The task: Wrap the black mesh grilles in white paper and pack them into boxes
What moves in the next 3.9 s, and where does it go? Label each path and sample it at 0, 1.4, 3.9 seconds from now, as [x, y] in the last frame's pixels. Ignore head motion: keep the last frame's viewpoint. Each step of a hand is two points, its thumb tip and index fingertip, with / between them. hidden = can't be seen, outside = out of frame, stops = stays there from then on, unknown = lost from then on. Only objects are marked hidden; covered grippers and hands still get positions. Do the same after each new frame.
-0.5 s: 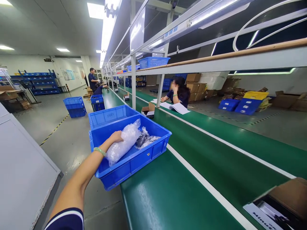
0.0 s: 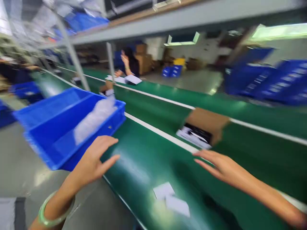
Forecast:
small white card: [164, 190] outside [233, 192]
round black mesh grille: hidden [261, 226] [220, 182]
white paper pouch: hidden outside [261, 206]
left hand: [119, 155]/[120, 143] outside [226, 179]/[211, 181]
right hand: [203, 170]/[195, 163] outside [276, 214]/[255, 199]

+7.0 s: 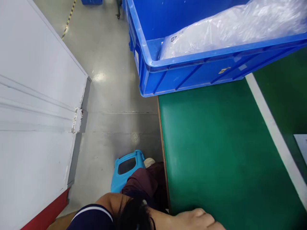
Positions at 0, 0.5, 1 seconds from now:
small white card: hidden [215, 196] outside
left hand: outside [214, 205]/[215, 188] outside

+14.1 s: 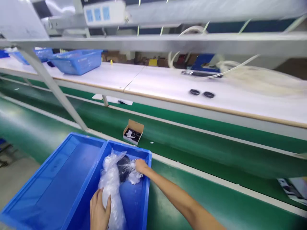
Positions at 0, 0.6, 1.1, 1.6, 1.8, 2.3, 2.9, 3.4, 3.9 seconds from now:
large bag of clear plastic pieces: [111, 192] [121, 197] stops
plastic bag of black grilles: [125, 168] [175, 175] [164, 184] [162, 189] [162, 189] [162, 189] [162, 189] [173, 191] [177, 191]
plastic bag of small white packets: hidden [182, 201] [197, 228] [197, 228] [197, 228] [197, 228] [197, 228] [197, 228] outside
bunch of black mesh grilles: hidden outside outside outside outside [224, 205] [230, 211] [227, 213] [227, 213]
pair of black mesh grilles: [201, 93] [201, 93] [201, 93] [201, 93] [204, 90] [233, 118] [219, 200] [211, 198] [211, 198]
left hand: [109, 197]/[103, 189] [186, 196]/[187, 196] [179, 203]/[178, 201] [266, 104]/[246, 85] [234, 96]/[221, 86] [276, 135]/[274, 124] [229, 204]/[227, 199] [194, 201]/[194, 193] [196, 225]/[185, 212]

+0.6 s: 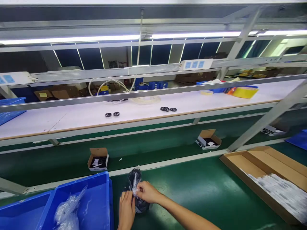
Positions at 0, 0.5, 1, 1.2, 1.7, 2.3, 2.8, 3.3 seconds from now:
plastic bag of black grilles: [135, 182] [133, 197] [132, 205] [132, 205] [132, 205] [132, 205] [137, 199] [135, 197]
plastic bag of small white packets: [141, 203] [156, 219] [156, 219] [156, 219] [156, 219] [156, 219] [156, 219] [160, 216]
bunch of black mesh grilles: [168, 109] [167, 108] [172, 112] [179, 142] [171, 184] [178, 185] [177, 189] [177, 189]
pair of black mesh grilles: [112, 114] [112, 114] [112, 114] [116, 114] [132, 127] [170, 182] [166, 184] [166, 184]
left hand: [130, 196]/[134, 196] [132, 207]/[134, 205] [125, 120]/[116, 113] [123, 116]/[120, 111] [143, 130]/[141, 125] [172, 180]/[171, 177] [149, 196]/[148, 189] [151, 217]/[145, 212]
right hand: [138, 194]/[137, 195] [167, 110]/[166, 102] [174, 113]/[174, 114] [187, 129]/[178, 136] [171, 177]/[170, 179] [178, 184]/[178, 177] [179, 203]/[178, 189] [170, 207]/[169, 215]

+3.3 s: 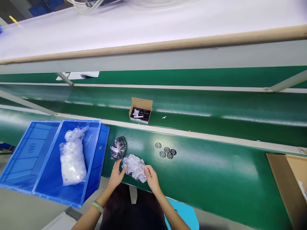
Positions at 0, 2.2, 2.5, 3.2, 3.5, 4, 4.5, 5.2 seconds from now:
plastic bag of black grilles: [118, 148] hidden hidden [113, 150] [120, 155] [144, 166] [149, 162] [154, 163]

